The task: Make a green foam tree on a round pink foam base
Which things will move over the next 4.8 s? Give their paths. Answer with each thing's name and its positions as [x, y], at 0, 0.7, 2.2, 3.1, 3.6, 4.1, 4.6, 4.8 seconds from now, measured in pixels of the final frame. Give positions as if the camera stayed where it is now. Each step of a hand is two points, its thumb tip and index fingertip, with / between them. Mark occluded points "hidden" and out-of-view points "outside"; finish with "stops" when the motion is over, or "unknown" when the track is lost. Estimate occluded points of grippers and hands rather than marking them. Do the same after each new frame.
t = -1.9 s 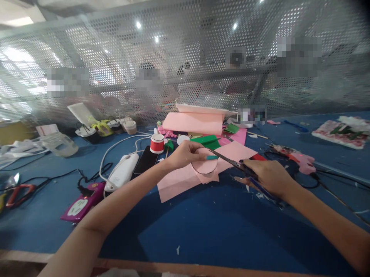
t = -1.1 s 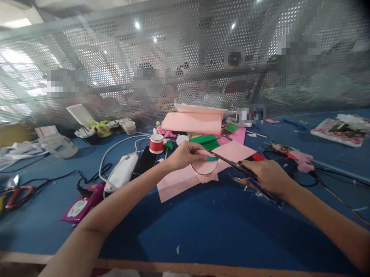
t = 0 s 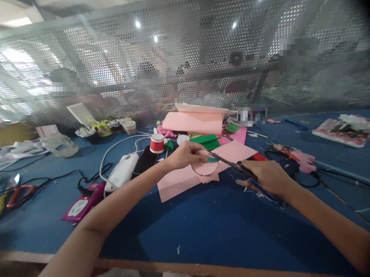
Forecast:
large blue-handled scissors: [240, 168] [239, 168] [239, 169] [239, 170] [240, 170] [245, 158] [246, 159] [240, 162]
round pink foam piece: [205, 163] [206, 166] [207, 166] [206, 167] [206, 168] [203, 156] stops
left hand: [211, 161]/[213, 157] [212, 162]/[212, 161] [213, 164]/[211, 162] [212, 166]/[213, 163] [210, 166]/[215, 164] [208, 153]/[206, 150] [204, 154]/[202, 148] [204, 157]/[202, 152]
right hand: [237, 178]/[246, 174] [238, 178]/[245, 174] [237, 178]/[243, 173] [236, 181]/[242, 176] [236, 181]/[244, 176] [241, 164]/[249, 169] [240, 162]/[247, 164] [236, 166]/[242, 164]

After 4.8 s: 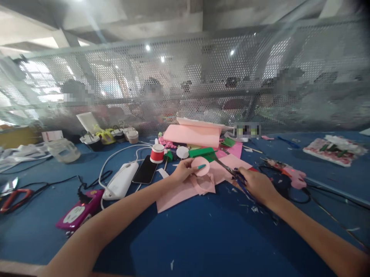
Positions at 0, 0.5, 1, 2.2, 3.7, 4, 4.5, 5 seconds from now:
large blue-handled scissors: [236, 175] [227, 173] [230, 176] stops
round pink foam piece: [200, 166] [203, 171] [201, 175] [203, 176] [202, 177] [200, 172] stops
left hand: [202, 168]/[201, 164] [204, 169]/[205, 164] [204, 173]/[203, 169] [204, 173]/[205, 170] [205, 177]/[205, 171] [203, 172]/[202, 168] [204, 172]/[201, 170] [204, 173]/[201, 171]
right hand: [232, 178]/[239, 177] [224, 179]/[229, 171] [227, 186]/[233, 178] [227, 186]/[233, 181] stops

